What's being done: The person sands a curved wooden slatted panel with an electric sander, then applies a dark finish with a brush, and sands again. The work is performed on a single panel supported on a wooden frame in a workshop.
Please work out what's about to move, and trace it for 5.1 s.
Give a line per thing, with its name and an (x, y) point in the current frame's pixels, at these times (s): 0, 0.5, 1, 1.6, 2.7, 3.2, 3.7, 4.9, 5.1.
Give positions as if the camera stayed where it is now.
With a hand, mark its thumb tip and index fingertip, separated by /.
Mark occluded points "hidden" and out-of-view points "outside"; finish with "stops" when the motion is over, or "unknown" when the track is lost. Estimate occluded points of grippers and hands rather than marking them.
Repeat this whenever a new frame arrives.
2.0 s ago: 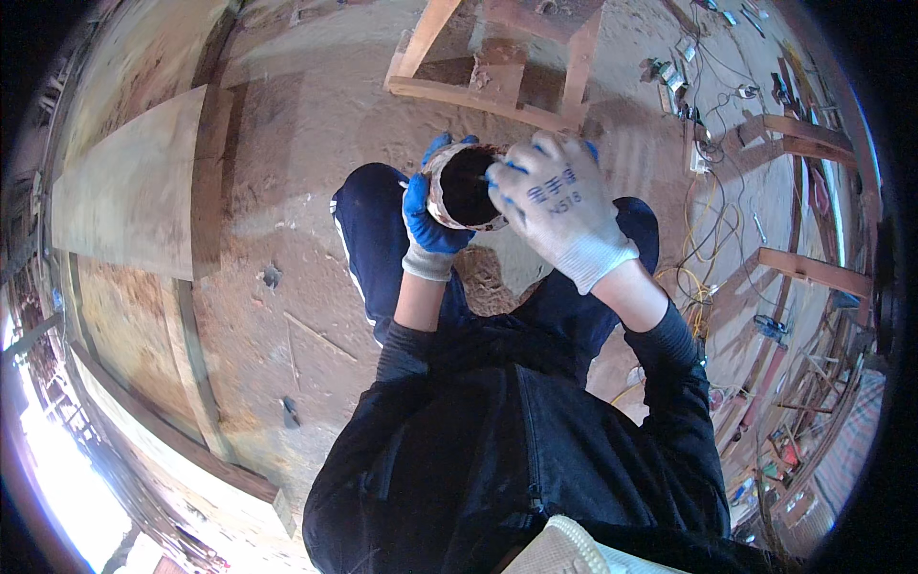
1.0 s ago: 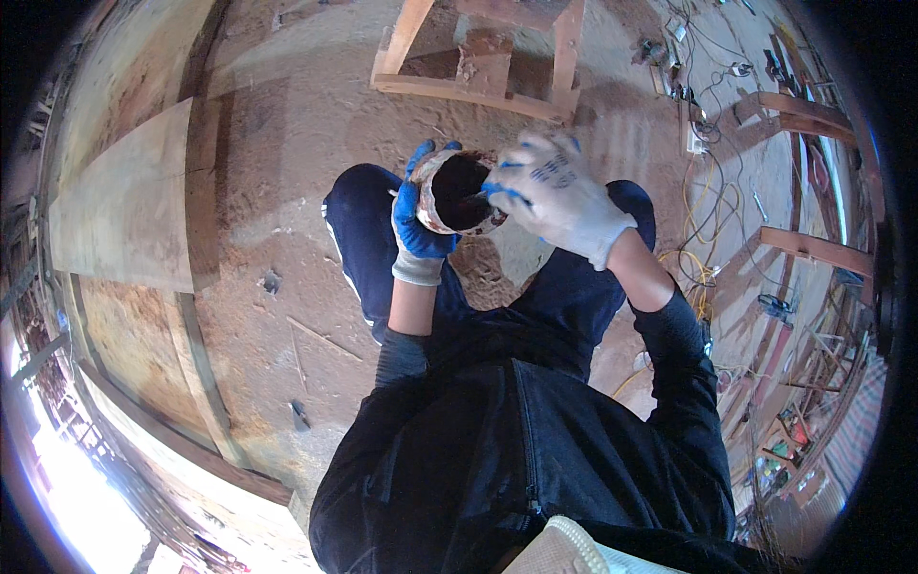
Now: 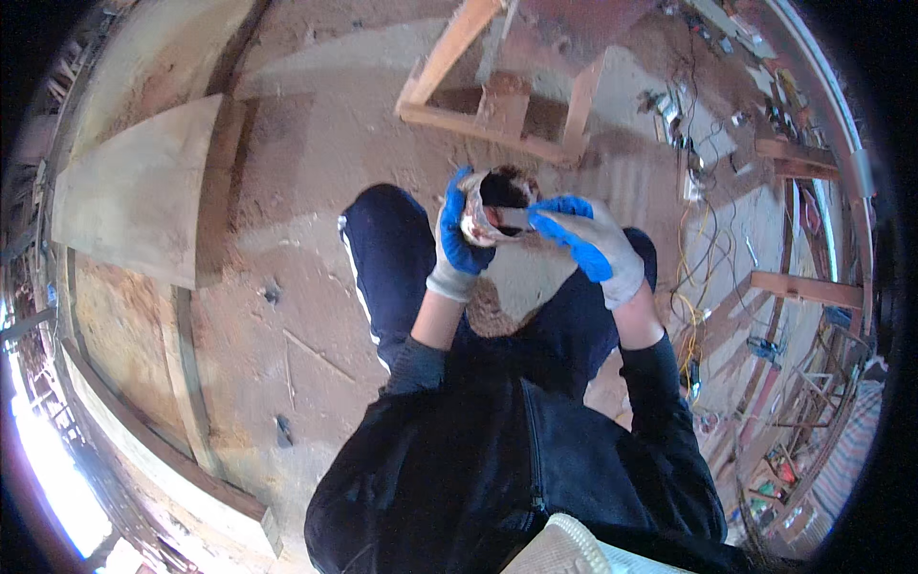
round cup of dark paste: (498, 204) (469, 217) (448, 221) (442, 220) (448, 224) (437, 226) (431, 229) (398, 227) (401, 226)
small metal putty knife: (516, 218) (559, 33) outside outside outside outside outside outside outside
left hand: (454, 190)/(479, 173) (412, 203)/(443, 180) (396, 210)/(427, 186) (392, 209)/(424, 184) (396, 213)/(428, 189) (386, 214)/(419, 190) (377, 213)/(412, 191) (352, 210)/(389, 194) (353, 209)/(390, 193)
right hand: (547, 217)/(532, 215) (587, 78)/(562, 40) outside outside outside outside outside outside outside

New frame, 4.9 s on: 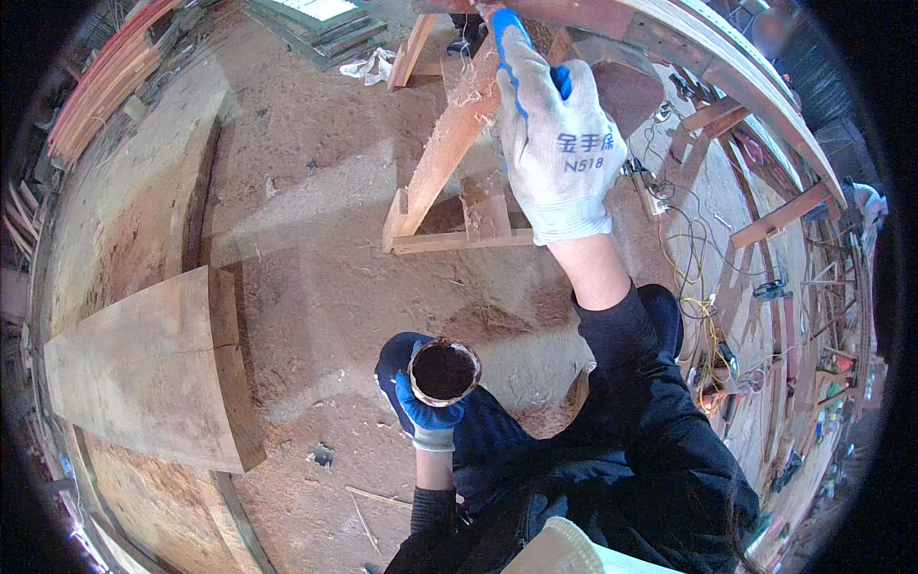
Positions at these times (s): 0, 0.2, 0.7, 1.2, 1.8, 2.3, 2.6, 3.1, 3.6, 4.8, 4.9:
small metal putty knife: (489, 10) (500, 7) (524, 0) (508, 23) (502, 27) (519, 8) (468, 18) (482, 17) hidden (492, 52) (509, 43)
right hand: (518, 86)/(511, 13) (522, 72)/(519, 9) (527, 70)/(528, 21) (515, 93)/(521, 48) (519, 86)/(526, 38) (516, 80)/(517, 31) (504, 95)/(487, 42) (512, 83)/(502, 37) (510, 77)/(499, 30) (521, 122)/(508, 60) (525, 118)/(523, 53)

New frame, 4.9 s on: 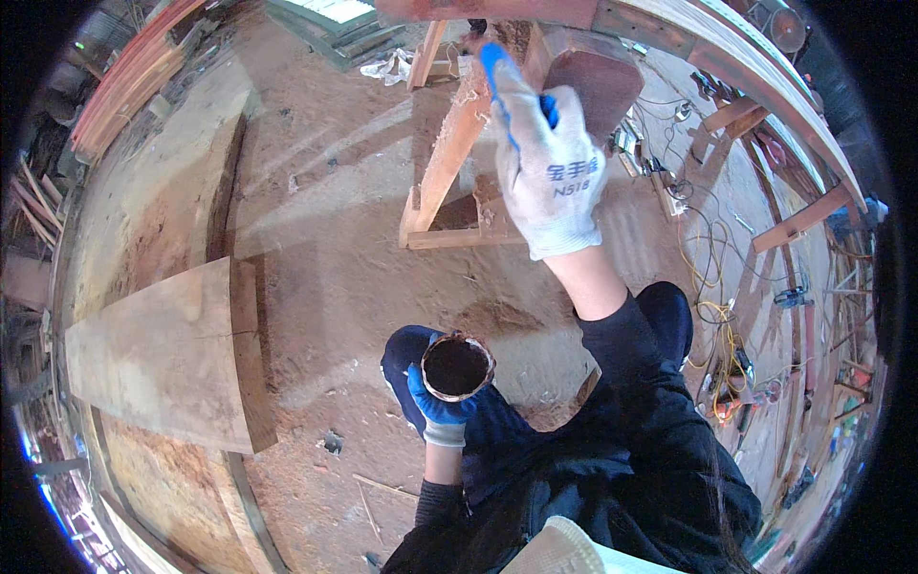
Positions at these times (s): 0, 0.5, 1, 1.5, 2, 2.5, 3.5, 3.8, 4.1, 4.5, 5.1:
round cup of dark paste: (458, 367) (459, 365) (456, 363) (458, 362) (495, 344) (564, 309) (600, 315) (595, 314) (600, 314) stops
small metal putty knife: (478, 46) (486, 24) (488, 7) (640, 156) (721, 202) (798, 143) (795, 143) (791, 144) (800, 133) (798, 134) (802, 140)
left hand: (405, 365)/(437, 340) (407, 365)/(440, 339) (405, 363)/(438, 337) (414, 355)/(444, 333) (458, 336)/(493, 313) (536, 290)/(566, 275) (572, 293)/(602, 281) (570, 291)/(599, 282) (575, 292)/(604, 284) stops
right hand: (502, 117)/(487, 54) (517, 91)/(502, 34) (513, 82)/(502, 32) (648, 189)/(621, 160) (723, 226)/(719, 212) (802, 158)/(790, 148) (792, 173)/(802, 158) (790, 174)/(801, 159) (787, 160)/(803, 147) (785, 162)/(799, 150) (782, 155)/(806, 149)

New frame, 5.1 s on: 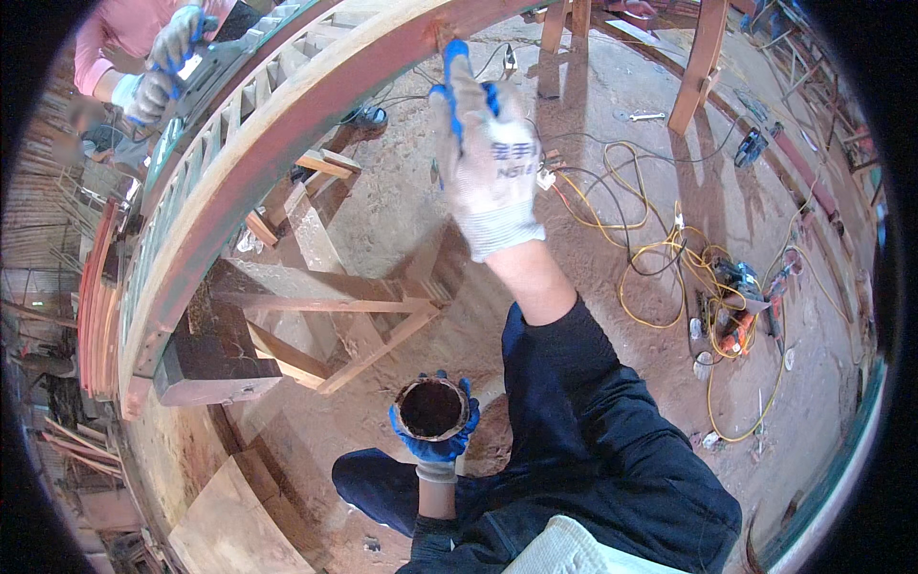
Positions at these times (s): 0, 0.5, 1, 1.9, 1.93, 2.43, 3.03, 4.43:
round cup of dark paste: (430, 409) (431, 416) (433, 413) (407, 440) (405, 438) (445, 382) (487, 375) (481, 377)
small metal putty knife: (448, 40) (458, 35) (435, 50) (485, 110) (497, 108) (438, 53) (448, 69) (508, 18)
left hand: (390, 409)/(423, 379) (391, 415)/(426, 384) (392, 412)/(430, 382) (372, 429)/(404, 408) (370, 430)/(401, 409) (408, 379)/(443, 351) (442, 402)/(456, 347) (439, 388)/(462, 346)
right hand: (446, 105)/(457, 48) (454, 98)/(464, 50) (456, 104)/(462, 57) (503, 147)/(504, 108) (516, 157)/(518, 119) (488, 91)/(466, 64) (515, 81)/(509, 68) (565, 52)/(544, 31)

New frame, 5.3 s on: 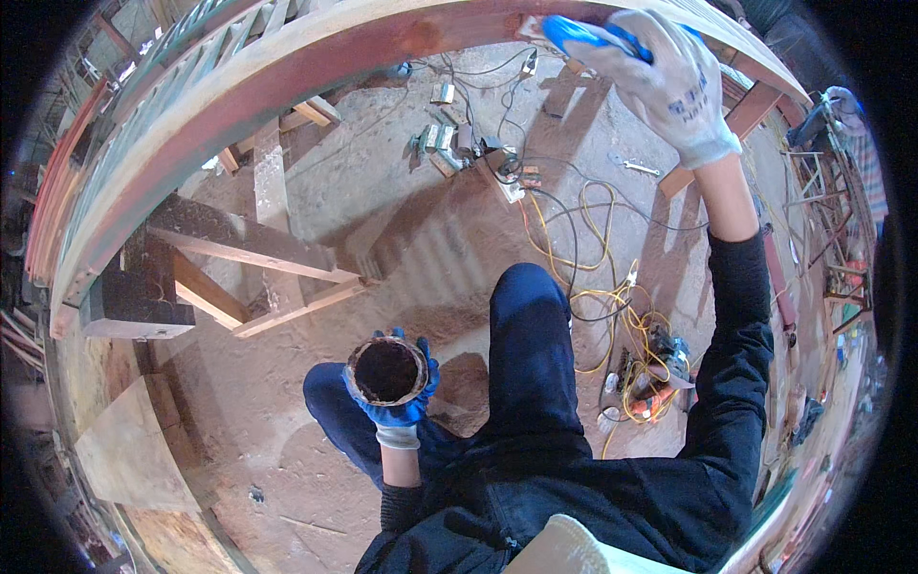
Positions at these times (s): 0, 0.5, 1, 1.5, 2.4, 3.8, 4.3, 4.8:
small metal putty knife: (536, 29) (543, 60) (533, 66) (513, 37) (497, 45) (445, 39) (425, 46) (438, 46)
right hand: (619, 61)/(585, 47) (607, 94)/(570, 69) (576, 117)/(559, 84) (530, 100)/(527, 64) (502, 113)/(500, 75) (467, 107)/(462, 61) (442, 124)/(448, 72) (445, 122)/(451, 74)

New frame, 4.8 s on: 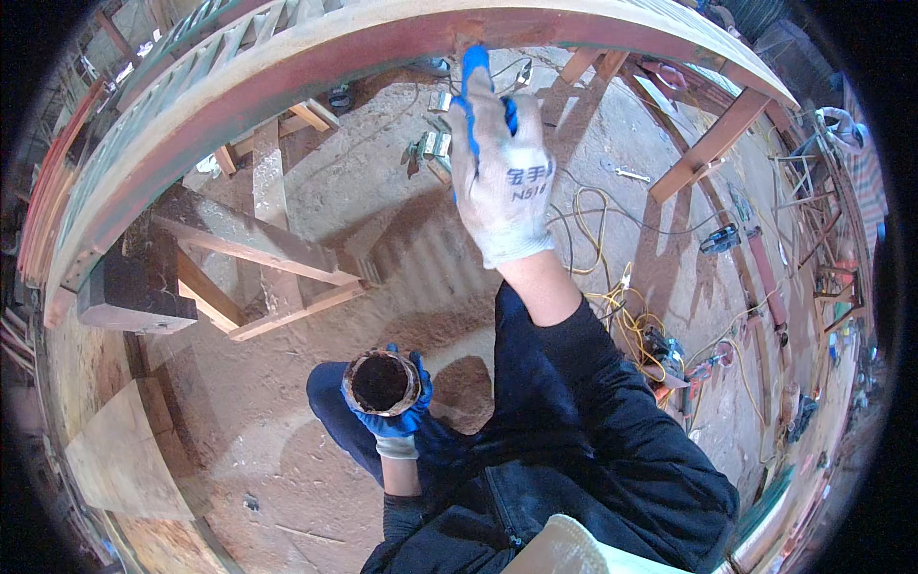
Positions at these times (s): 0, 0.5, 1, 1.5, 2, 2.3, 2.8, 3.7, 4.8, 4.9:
round cup of dark paste: (382, 385) (384, 379) (394, 363) (470, 304) (581, 243) (593, 244) (594, 241) (643, 220) (663, 218) (657, 218)
small metal putty knife: (463, 47) (539, 140) (640, 257) (676, 258) (691, 170) (702, 167) (694, 172) (688, 185) hidden hidden
left hand: (353, 379)/(375, 353) (348, 377)/(378, 349) (370, 348)/(400, 335) (458, 289)/(475, 274) (578, 236)/(583, 226) (589, 231)/(593, 223) (601, 248)/(603, 228) (633, 210)/(639, 202) (638, 201)/(644, 185) (631, 199)/(639, 184)
right hand: (466, 118)/(475, 73) (563, 159)/(536, 144) (649, 269)/(647, 275) (680, 262)/(675, 269) (693, 170)/(692, 179) (706, 171)/(707, 169) (695, 170)/(698, 177) (690, 189)/(685, 190) (687, 222)/(677, 214) (687, 211)/(678, 201)

